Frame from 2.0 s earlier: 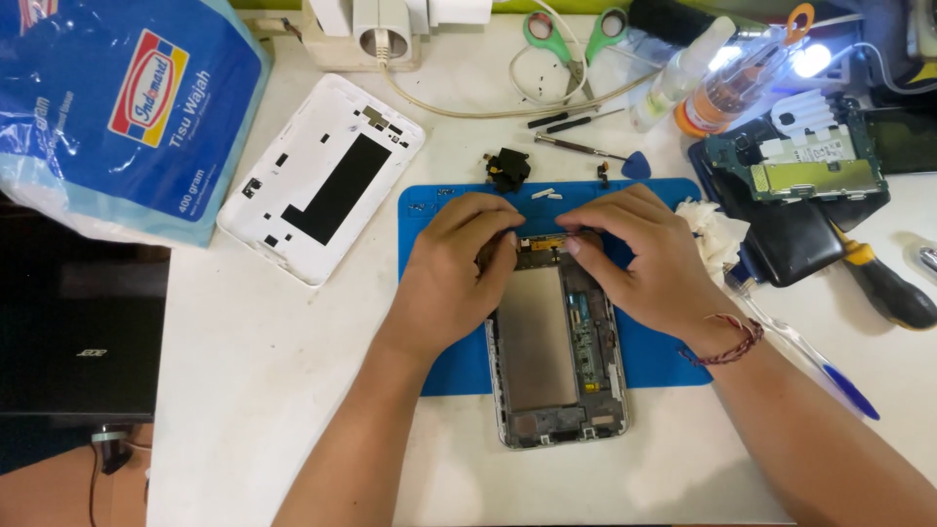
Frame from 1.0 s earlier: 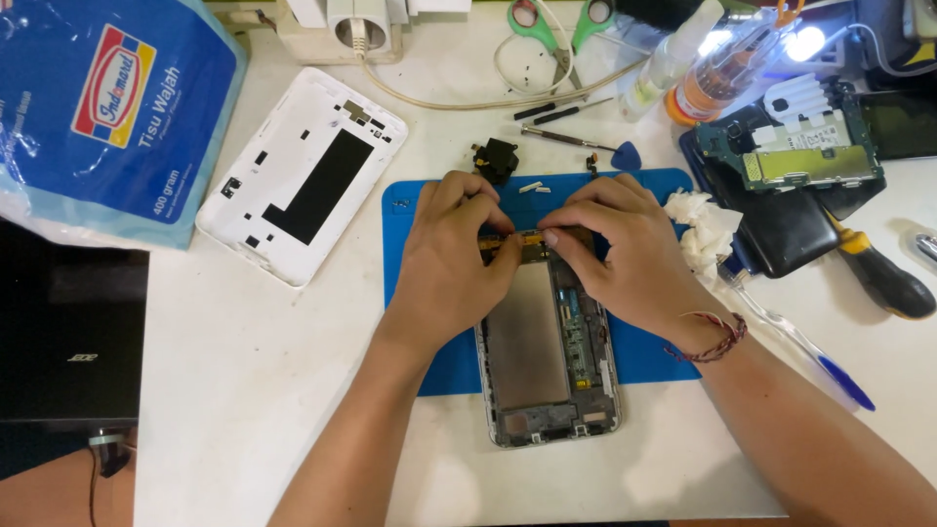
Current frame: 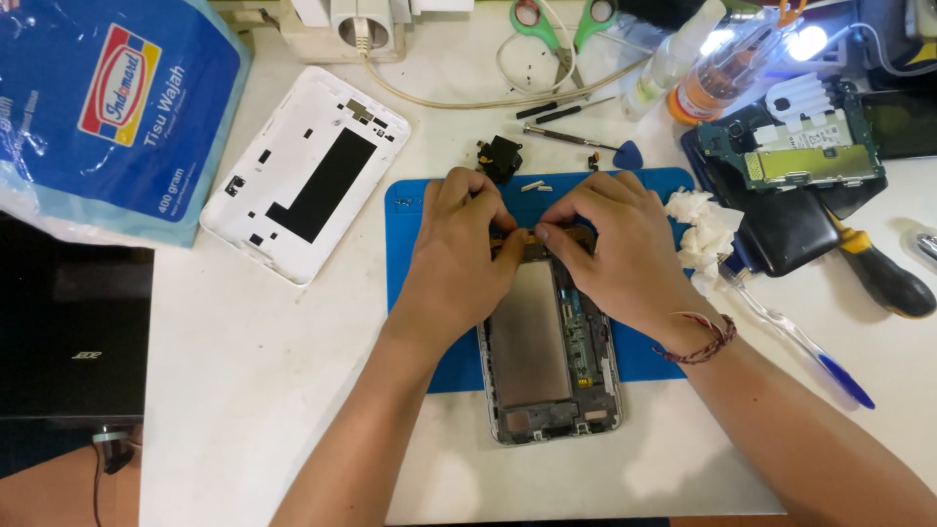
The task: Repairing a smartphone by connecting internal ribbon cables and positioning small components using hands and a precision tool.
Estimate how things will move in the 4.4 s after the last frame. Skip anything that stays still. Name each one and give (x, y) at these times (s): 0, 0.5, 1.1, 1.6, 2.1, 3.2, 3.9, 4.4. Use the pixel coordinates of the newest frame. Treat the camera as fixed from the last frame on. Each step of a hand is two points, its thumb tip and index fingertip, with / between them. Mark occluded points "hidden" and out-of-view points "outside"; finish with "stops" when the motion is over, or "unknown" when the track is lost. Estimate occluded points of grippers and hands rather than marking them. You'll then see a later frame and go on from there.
opened smartphone chassis: (550, 335) (550, 336) (550, 346) (552, 354) (545, 337) (558, 363) stops
left hand: (518, 233)/(503, 234) (511, 223)/(502, 235) (541, 260)/(505, 246) (549, 288)/(508, 254) (543, 279)/(520, 259) (549, 282)/(555, 279) (544, 280)/(552, 278) (540, 281)/(549, 279)
right hand: (543, 219)/(548, 219) (558, 215)/(551, 214) (554, 238)/(564, 249) (540, 243)/(567, 253) (571, 253)/(567, 253) (593, 276)/(594, 295) (591, 275)/(595, 294) (588, 272)/(588, 290)

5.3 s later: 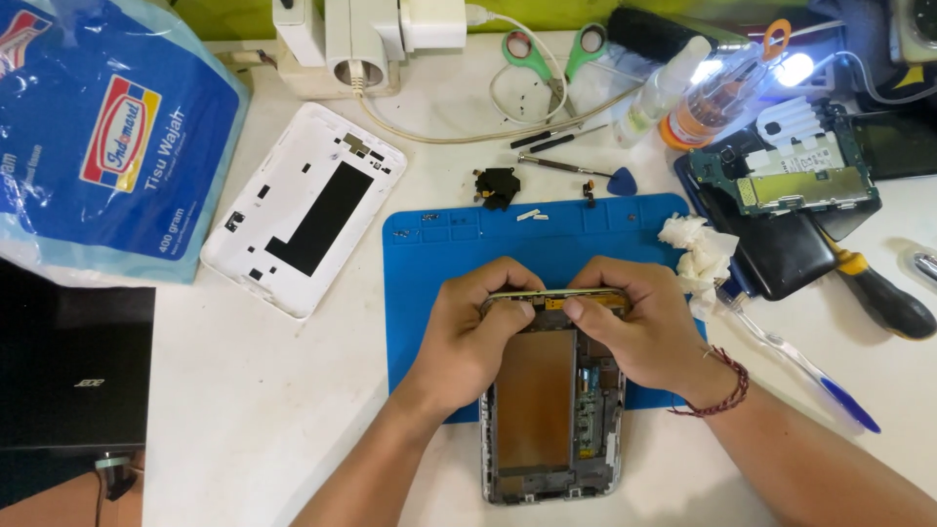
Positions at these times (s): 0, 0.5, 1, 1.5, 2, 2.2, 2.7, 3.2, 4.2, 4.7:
right hand: (567, 296)/(573, 318) (566, 296)/(572, 319) (565, 299)/(577, 323) (564, 301)/(579, 326) (562, 294)/(580, 323) (563, 291)/(578, 319) (559, 292)/(566, 319) (582, 273)/(590, 321) (608, 255)/(560, 300) (574, 279)/(562, 302)

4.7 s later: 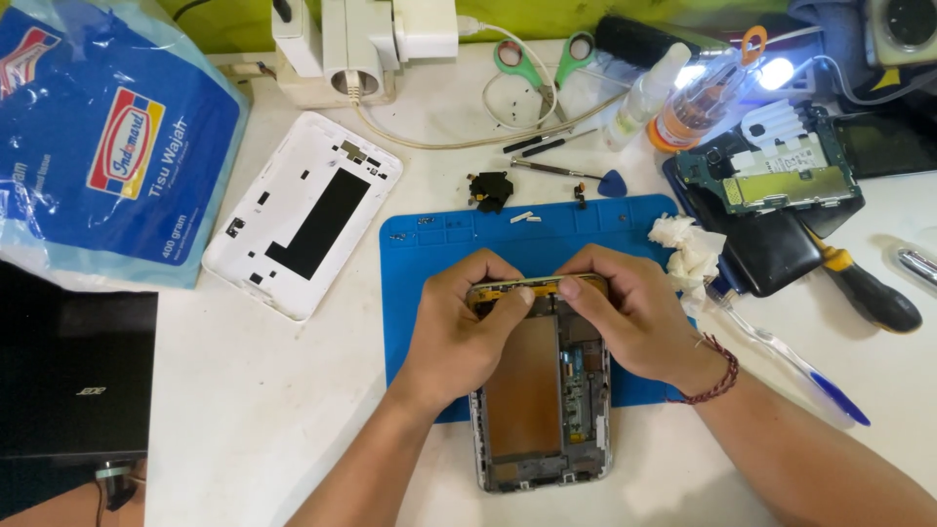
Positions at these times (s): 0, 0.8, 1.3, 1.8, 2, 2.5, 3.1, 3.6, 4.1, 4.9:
opened smartphone chassis: (539, 384) (536, 381) (540, 376) (534, 376) (538, 374) (538, 380) (534, 366) (539, 351) stops
left hand: (520, 298)/(532, 300) (521, 294)/(529, 299) (521, 287)/(529, 290) (517, 285)/(525, 287) (520, 288)/(526, 289) (529, 292)/(528, 295) (446, 230)/(477, 248) (456, 238)/(466, 232) (455, 236)/(468, 233) (478, 251)/(478, 235)
right hand: (564, 277)/(554, 301) (564, 275)/(561, 313) (596, 258)/(565, 313) (579, 262)/(558, 300) (581, 255)/(567, 316) (557, 274)/(559, 311) (559, 253)/(553, 254) (550, 256)/(553, 237) (557, 255)/(556, 235) (566, 247)/(554, 239)

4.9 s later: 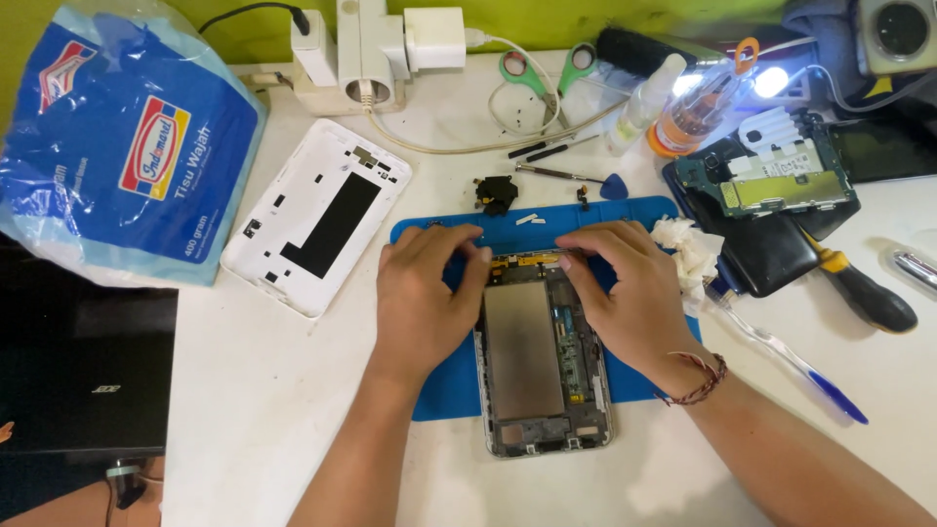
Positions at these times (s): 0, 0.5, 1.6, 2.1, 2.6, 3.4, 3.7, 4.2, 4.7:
tiny black component with ribbon cable: (581, 196) (581, 196) (547, 193) (557, 208) (536, 204) (496, 235) (496, 235) (507, 245) (503, 249)
left hand: (483, 250)/(484, 235) (502, 271)/(487, 251) (425, 218)/(431, 208) (407, 215)/(407, 212) (485, 251)/(488, 247) (495, 255)/(488, 253) (497, 258)/(485, 254) (500, 263)/(485, 247) (499, 262)/(483, 246)
right hand: (568, 247)/(557, 239) (607, 224)/(605, 199) (556, 196)/(561, 181) (551, 202)/(559, 181) (546, 214)/(539, 191) (534, 257)/(523, 235) (518, 246)/(496, 227) (520, 237)/(503, 232) (510, 249)/(497, 240)

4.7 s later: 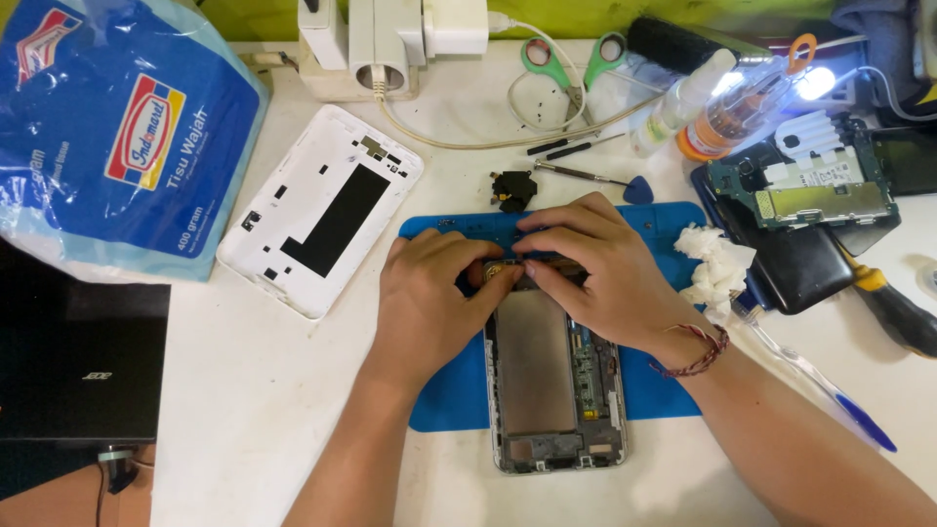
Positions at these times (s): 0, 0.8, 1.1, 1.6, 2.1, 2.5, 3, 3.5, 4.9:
tiny black component with ribbon cable: (520, 256) (521, 273) (517, 277) (520, 277) (514, 281) (518, 281) (523, 270) (525, 281) (522, 285)
left hand: (515, 270)/(498, 252) (513, 259)/(505, 255) (516, 258)/(512, 271) (485, 248)/(499, 271) (489, 264)/(501, 263) (489, 264)/(504, 264) (501, 270)/(507, 268) (519, 283)/(519, 275) (509, 285)/(511, 281)
right hand: (527, 257)/(514, 247) (533, 268)/(516, 259) (523, 286)/(514, 261) (533, 277)/(520, 267) (533, 281)/(526, 280) (554, 279)/(534, 270) (541, 264)/(534, 261) (535, 281)/(536, 280) (538, 289)/(535, 284)

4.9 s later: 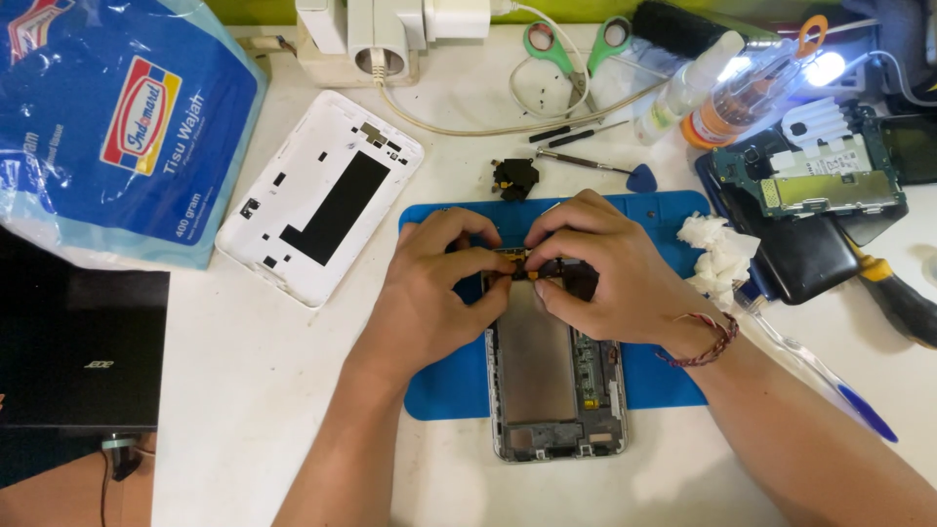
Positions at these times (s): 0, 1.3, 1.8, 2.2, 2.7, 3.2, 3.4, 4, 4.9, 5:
left hand: (510, 274)/(512, 270) (508, 270)/(504, 267) (509, 269)/(504, 268) (509, 267)/(504, 269) (507, 269)/(504, 271) (507, 269)/(505, 270) (507, 267)/(505, 265) (516, 262)/(508, 261) (510, 245)/(491, 238) (511, 247)/(492, 239)
right hand: (538, 278)/(536, 273) (535, 279)/(534, 277) (530, 275)/(537, 273) (530, 280)/(533, 271) (529, 280)/(531, 277) (536, 287)/(531, 272) (555, 267)/(536, 260) (558, 253)/(542, 255) (553, 248)/(531, 244) (551, 250)/(535, 256)

